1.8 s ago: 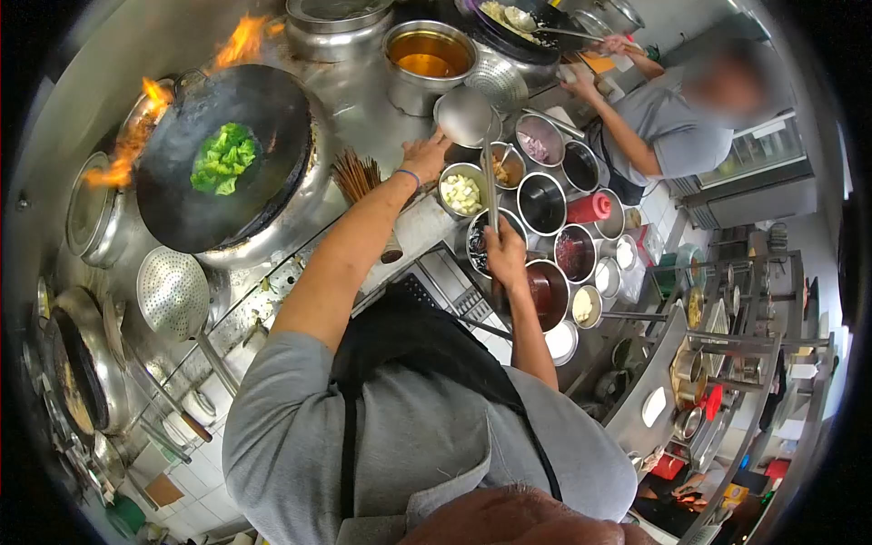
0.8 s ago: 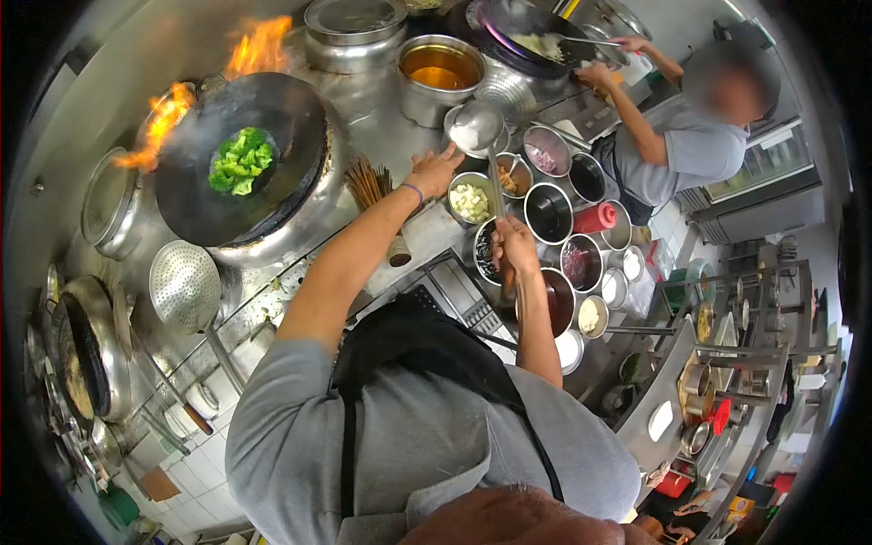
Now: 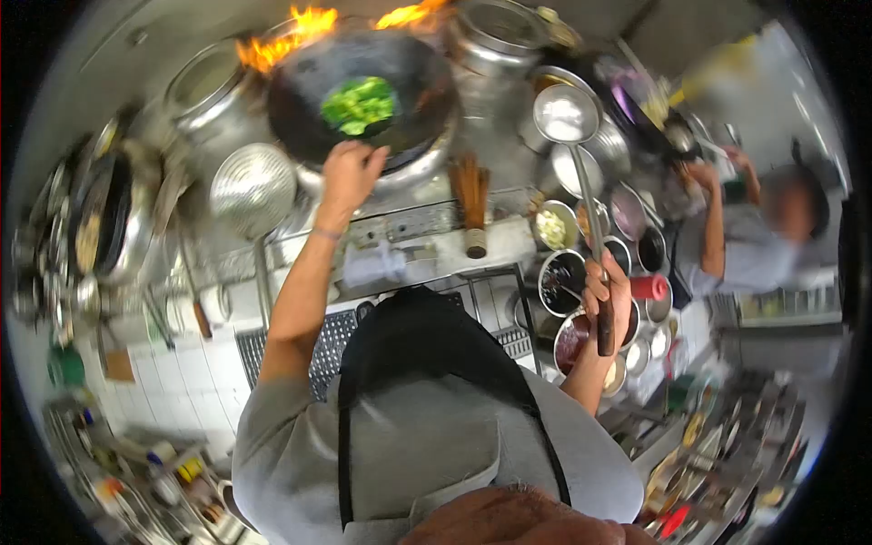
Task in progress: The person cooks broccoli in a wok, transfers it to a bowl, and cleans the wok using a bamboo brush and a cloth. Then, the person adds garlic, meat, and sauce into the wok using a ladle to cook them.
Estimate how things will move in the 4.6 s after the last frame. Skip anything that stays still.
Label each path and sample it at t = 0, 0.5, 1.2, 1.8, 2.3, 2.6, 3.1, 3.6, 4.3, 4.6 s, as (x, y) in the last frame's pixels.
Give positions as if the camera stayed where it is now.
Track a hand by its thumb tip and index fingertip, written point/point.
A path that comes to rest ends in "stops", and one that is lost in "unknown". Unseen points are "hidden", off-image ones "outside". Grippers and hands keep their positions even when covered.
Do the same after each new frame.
black wok: (361, 104) (362, 112) (365, 120) (360, 148) (367, 126) (364, 105) stops
steel ladle with wooden grip: (587, 202) (413, 152) (398, 157) (471, 144) (483, 140) (474, 152) (555, 224) (574, 233) (595, 225) (501, 162)
broccoli florets: (358, 105) (362, 124) (360, 114) (364, 129) (365, 67) (361, 107) stops
small white cloth: hidden hidden hidden hidden hidden (289, 291) (316, 272) (299, 272) (288, 244) (320, 184)
left hand: (384, 153)/(371, 161) (398, 159)/(389, 168) (406, 191)/(397, 203) (393, 173)/(378, 185) (383, 215)/(375, 225) (372, 159)/(365, 167) (328, 281)/(292, 265) (294, 255)/(295, 253) (277, 236)/(299, 220) (301, 170)/(336, 165)
right hand: (610, 254)/(600, 254) (430, 186)/(427, 178) (458, 205)/(447, 178) (498, 222)/(501, 196) (494, 215)/(498, 195) (474, 233)/(477, 231) (524, 274)/(534, 261) (559, 250)/(557, 247) (590, 260)/(584, 259) (521, 208)/(517, 214)

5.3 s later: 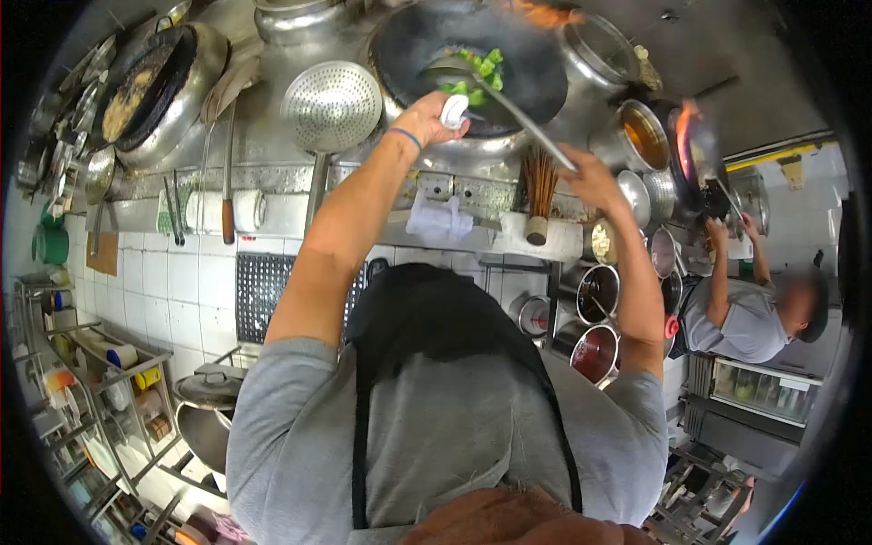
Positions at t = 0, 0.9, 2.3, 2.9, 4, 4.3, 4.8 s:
black wok: (469, 68) (483, 97) (473, 94) (466, 86) stops
steel ladle with wooden grip: (522, 120) (528, 118) (511, 118) (532, 159) (519, 147) (514, 129) (554, 97)
broccoli florets: (473, 74) (490, 86) hidden (452, 80) (448, 73) (443, 71) (463, 72)
small white cloth: (454, 110) (477, 131) (470, 115) (450, 116) (444, 125) (453, 117) (434, 115)
left hand: (458, 95)/(464, 100) (475, 110)/(485, 116) (473, 105)/(484, 114) (459, 102)/(465, 111) (457, 117)/(463, 123) (466, 103)/(468, 109) (448, 101)/(454, 118)
right hand: (562, 168)/(556, 142) (557, 159)/(556, 132) (530, 141)/(529, 116) (563, 214)/(564, 184) (557, 205)/(556, 175) (546, 169)/(543, 140) (550, 100)/(551, 110)

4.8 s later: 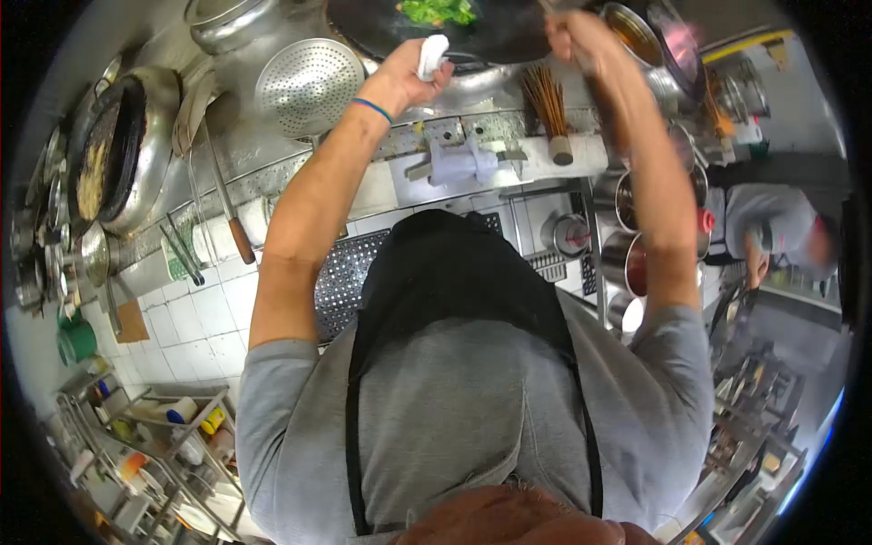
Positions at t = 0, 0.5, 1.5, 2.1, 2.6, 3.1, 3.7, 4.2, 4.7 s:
black wok: (439, 19) (474, 44) (589, 174) (617, 299) (589, 376) (582, 386) (580, 311) (562, 309) (553, 315)
steel ladle with wooden grip: (549, 11) (564, 39) (604, 290) (611, 418) outside outside outside (471, 404) (472, 355)
broccoli florets: (437, 11) (464, 0) (609, 165) (690, 275) outside (516, 539) stops
small white cloth: (432, 56) (445, 121) (457, 241) (456, 258) (476, 278) (473, 266) (449, 239) (440, 246) (438, 245)
left hand: (435, 41)/(448, 57) (443, 108)/(444, 110) (472, 239)/(466, 240) (469, 272)/(465, 270) (481, 296)/(483, 292) (480, 287)/(480, 285) (459, 254)/(459, 256) (450, 261)/(446, 260) (450, 260)/(446, 258)
right hand: (545, 15)/(551, 25) (560, 29)/(542, 39) (604, 277)/(596, 262) (617, 407)/(619, 394) outside outside outside (452, 405)/(469, 395) (458, 372)/(457, 363)

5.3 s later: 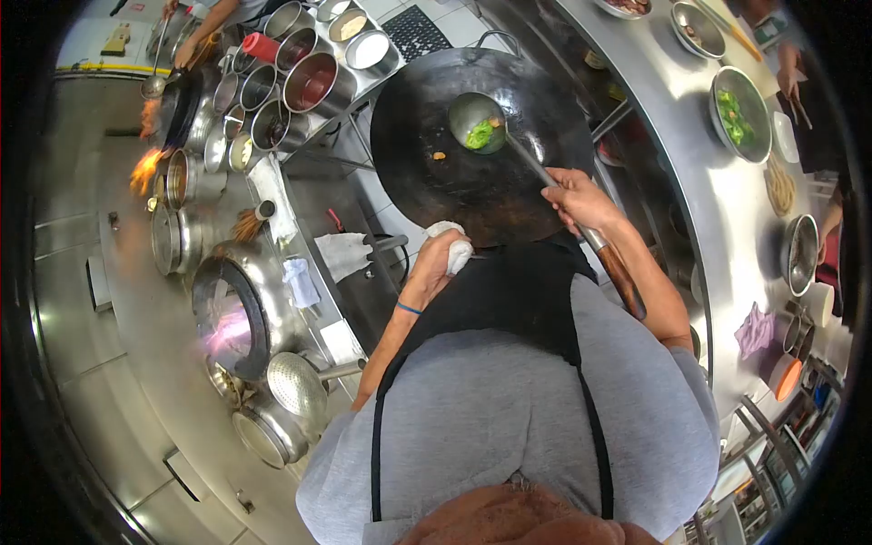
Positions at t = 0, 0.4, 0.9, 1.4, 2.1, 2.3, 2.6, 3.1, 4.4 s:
black wok: (482, 149) (486, 151) (502, 141) (496, 122) (439, 119) (334, 201) (278, 276) (261, 282) (261, 282)
steel ladle with wooden grip: (548, 180) (527, 195) (702, 144) (753, 161) (628, 33) (522, 44) (400, 119) (309, 201) (285, 423)
small white cloth: (452, 247) (458, 241) (472, 220) (470, 211) (484, 230) (409, 272) (346, 289) (323, 295) (421, 289)
left hand: (462, 234)/(464, 238) (467, 228)/(466, 233) (485, 209)/(484, 213) (480, 199)/(476, 200) (486, 213)/(487, 215) (398, 259)/(402, 258) (330, 287)/(336, 283) (307, 290)/(316, 284) (591, 270)/(583, 269)
right hand: (546, 193)/(536, 184) (529, 208)/(520, 205) (700, 164)/(698, 138) (747, 164)/(763, 157) (643, 70)/(633, 50) (554, 79)/(536, 64) (451, 130)/(428, 120) (316, 190)/(312, 203) (291, 419)/(291, 415)

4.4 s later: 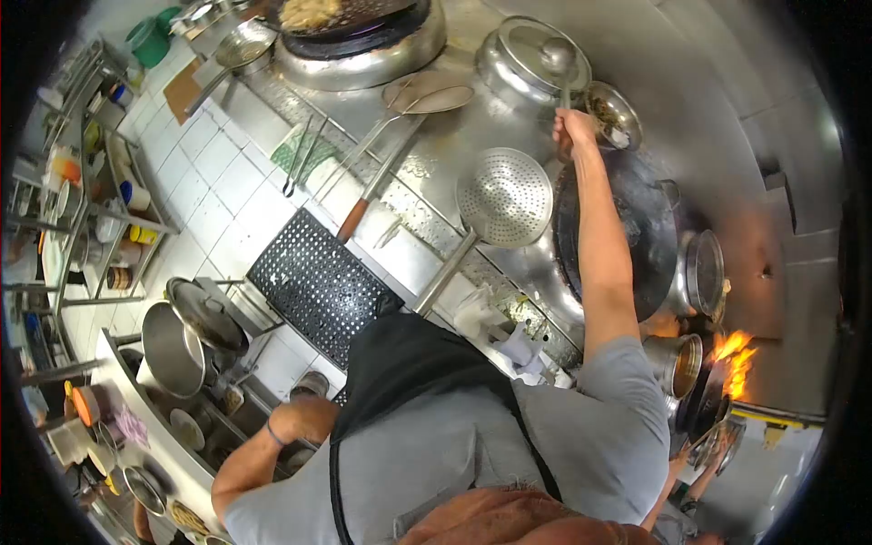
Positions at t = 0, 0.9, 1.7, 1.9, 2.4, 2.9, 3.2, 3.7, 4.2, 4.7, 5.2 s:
steel ladle with wooden grip: (564, 102) (681, 282) (639, 257) (641, 230) (591, 81) (614, 104) (686, 203) (648, 328) (642, 345) (626, 392) (603, 396)
left hand: (339, 435)/(341, 424) (365, 442)/(359, 441) (300, 260)/(302, 264) (298, 194)/(297, 192) (316, 187)/(321, 189) (277, 311)/(275, 308) (269, 274)/(269, 270) (612, 337)/(619, 326) (612, 318)/(602, 312) (582, 314)/(600, 301) (442, 286)/(446, 256)
right hand: (558, 109)/(560, 115) (693, 300)/(683, 296) (645, 310)/(650, 292) (652, 290)/(656, 273) (595, 105)/(608, 101) (639, 111)/(616, 111) (704, 221)/(682, 210) (653, 342)/(640, 331) (632, 350)/(630, 361) (585, 413)/(607, 408) (577, 371)/(600, 374)

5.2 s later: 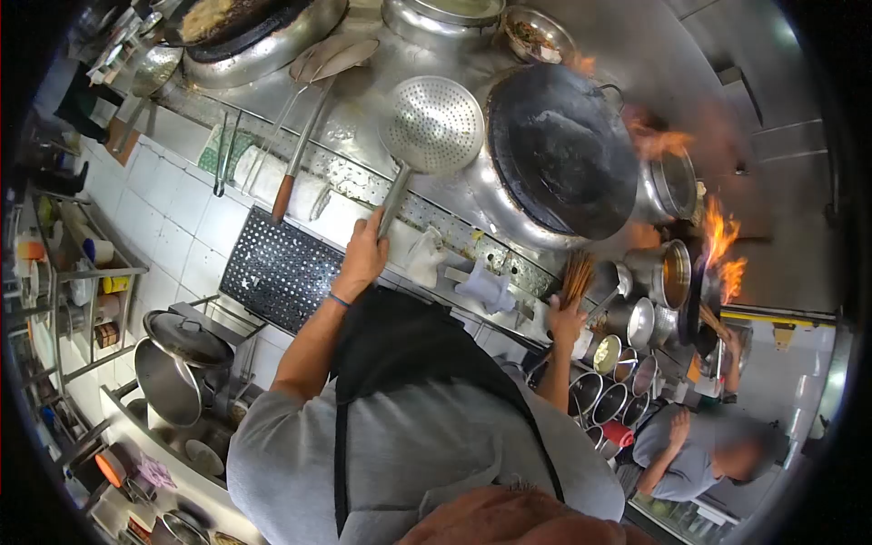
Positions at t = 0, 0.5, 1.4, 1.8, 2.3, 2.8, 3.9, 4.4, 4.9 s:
bamboo wok brush: (572, 290) (646, 242) (558, 168) (563, 185) (578, 194) (593, 165) (560, 172) (575, 174) (599, 205)
perforated steel skimmer: (431, 124) (431, 124) (431, 124) (431, 124) (431, 124) (431, 124) (410, 124) (405, 146) (406, 152)
left hand: (383, 238)/(379, 207) (423, 211)/(426, 191) (577, 241)/(561, 231) (573, 242)/(559, 234) (571, 240)/(559, 232) (574, 239)/(563, 231) (371, 233)/(354, 210) (362, 259)/(345, 235) (346, 266)/(332, 247)
right hand: (557, 299)/(583, 297) (643, 272)/(633, 261) (570, 191)/(569, 175) (579, 208)/(580, 191) (593, 217)/(599, 196) (598, 185)/(606, 178) (572, 198)/(578, 181) (583, 196)/(589, 180) (611, 228)/(615, 210)

